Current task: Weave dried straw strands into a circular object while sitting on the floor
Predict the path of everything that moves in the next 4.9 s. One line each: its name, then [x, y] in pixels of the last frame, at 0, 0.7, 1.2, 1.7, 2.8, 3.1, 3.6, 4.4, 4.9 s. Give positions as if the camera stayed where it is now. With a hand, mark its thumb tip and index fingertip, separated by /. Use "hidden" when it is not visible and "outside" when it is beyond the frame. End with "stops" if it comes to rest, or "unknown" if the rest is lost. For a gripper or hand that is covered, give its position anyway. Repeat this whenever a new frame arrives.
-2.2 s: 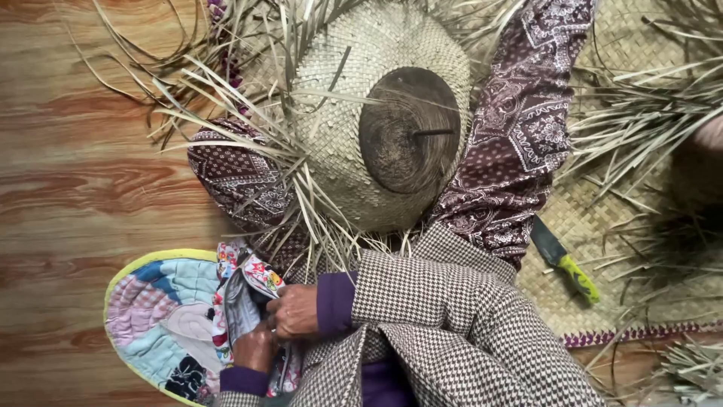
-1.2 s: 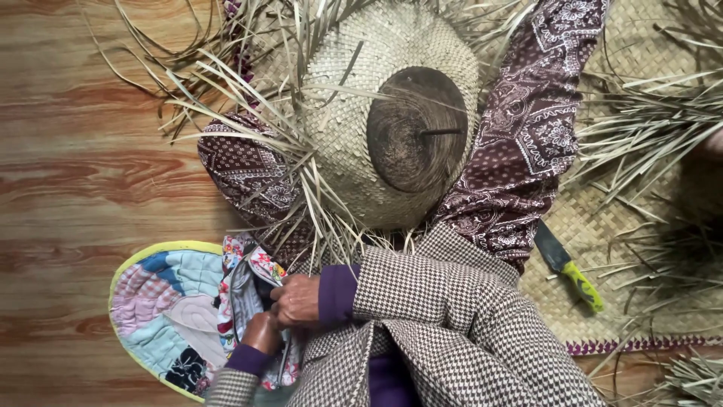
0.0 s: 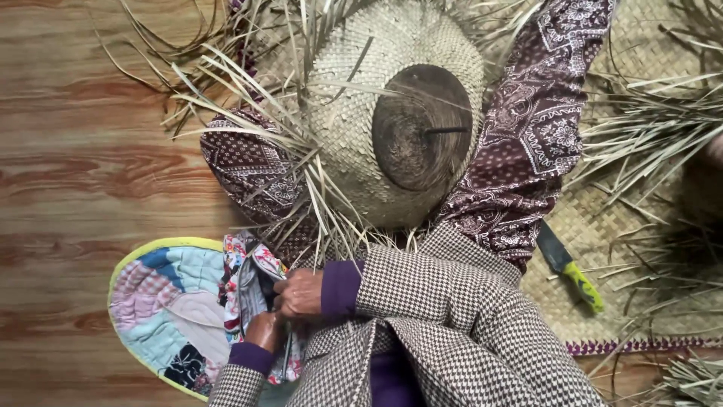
floral fabric zipper bag: [260, 303] [261, 303] [260, 302] [262, 303] [264, 303] [262, 305] [256, 306] [245, 315] [228, 322]
left hand: [283, 328]/[283, 325] [284, 319]/[281, 324] [285, 320]/[285, 323] [283, 322]/[286, 320] [284, 328]/[290, 316] [276, 329]/[277, 327] [284, 345]/[284, 324] outside [230, 329]/[226, 320]
right hand: [288, 313]/[290, 312] [287, 310]/[292, 309] [287, 310]/[290, 309] [289, 310]/[284, 310] [290, 309]/[295, 308] [294, 314]/[295, 310] [292, 317]/[296, 313] [282, 322]/[292, 314] [165, 277]/[174, 275]

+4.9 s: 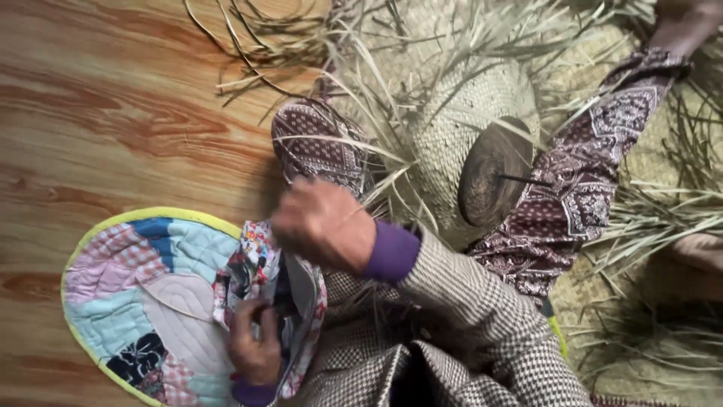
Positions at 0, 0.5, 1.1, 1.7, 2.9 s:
left hand: [272, 311]/[270, 300] [282, 318]/[279, 304] [273, 332]/[276, 324] [272, 333]/[280, 322] [285, 324]/[284, 320]
right hand: [279, 236]/[292, 236] [291, 53]/[291, 39] [330, 39]/[322, 17] [314, 48]/[318, 56] [708, 59]/[715, 43]

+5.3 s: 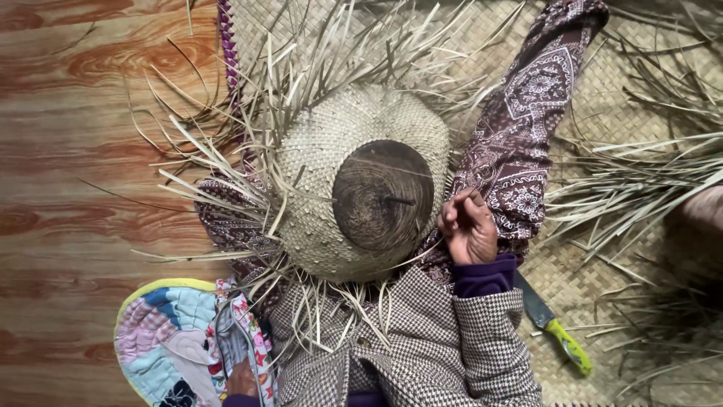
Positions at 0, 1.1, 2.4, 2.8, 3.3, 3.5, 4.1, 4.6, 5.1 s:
floral fabric zipper bag: [239, 345] [247, 350] [211, 325] stops
left hand: [261, 384]/[258, 372] [260, 394]/[257, 385] [275, 316]/[272, 303] [145, 255]/[121, 252] [248, 260]/[251, 256] [215, 258]/[220, 248] [275, 212]/[280, 214] [281, 218]/[285, 229] [289, 222]/[292, 228]
right hand: [469, 200]/[463, 200] [462, 197]/[458, 197] [471, 195]/[464, 193] [464, 207]/[459, 218] [458, 210]/[449, 233] [397, 222]/[389, 234] [272, 233]/[263, 220] [310, 272]/[303, 270] [327, 239]/[327, 250]

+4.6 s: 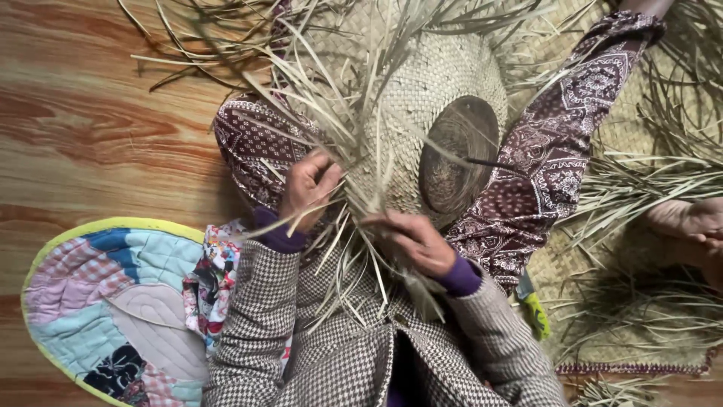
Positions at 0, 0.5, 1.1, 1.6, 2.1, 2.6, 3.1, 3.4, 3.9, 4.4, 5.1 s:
left hand: [338, 168]/[337, 181] [353, 174]/[353, 181] [352, 172]/[353, 174] [355, 172]/[352, 164] [351, 172]/[355, 175] [360, 171]/[354, 173] [352, 168]/[357, 170] [362, 166]/[361, 173] [355, 165]/[362, 165] [372, 170]/[366, 165] [373, 165]/[369, 159]
right hand: [392, 236]/[366, 232] [457, 204]/[444, 215] [362, 166]/[353, 169] [355, 160]/[350, 153] [366, 181]/[369, 187] [352, 162]/[352, 158] [366, 175]/[369, 179] [367, 173]/[369, 173] [370, 172]/[372, 167] [370, 160]/[370, 156] [375, 155]/[374, 153]

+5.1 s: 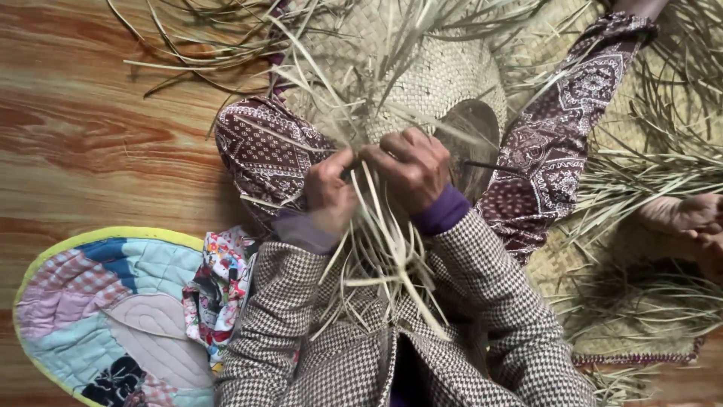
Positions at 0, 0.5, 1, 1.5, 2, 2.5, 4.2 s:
left hand: [373, 167]/[369, 161] [368, 161]/[367, 161] [365, 143]/[366, 147] [382, 157]/[374, 151] [399, 180]/[367, 150] [321, 175]/[326, 184] [227, 257]/[233, 257]
right hand: [376, 156]/[374, 155] [391, 161]/[384, 157] [357, 237]/[347, 227] [376, 239]/[362, 225] [394, 172]/[415, 176] [398, 158]/[417, 160] [398, 151]/[402, 158]

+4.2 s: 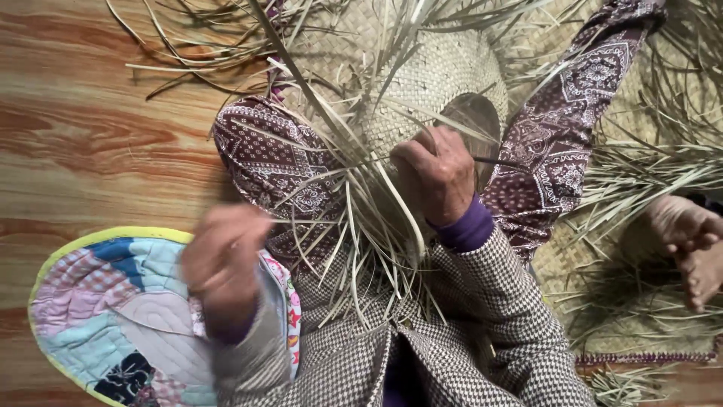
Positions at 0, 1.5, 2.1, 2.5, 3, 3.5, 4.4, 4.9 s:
left hand: [224, 258]/[230, 258] [281, 177]/[290, 169] [341, 164]/[337, 169] [348, 162]/[338, 174] stops
right hand: [396, 148]/[401, 156] [411, 146]/[418, 160] [405, 142]/[412, 148] [455, 103]/[466, 115] [416, 153]/[421, 162] [392, 211]/[380, 204] [405, 163]/[408, 162] [389, 161]/[387, 158]

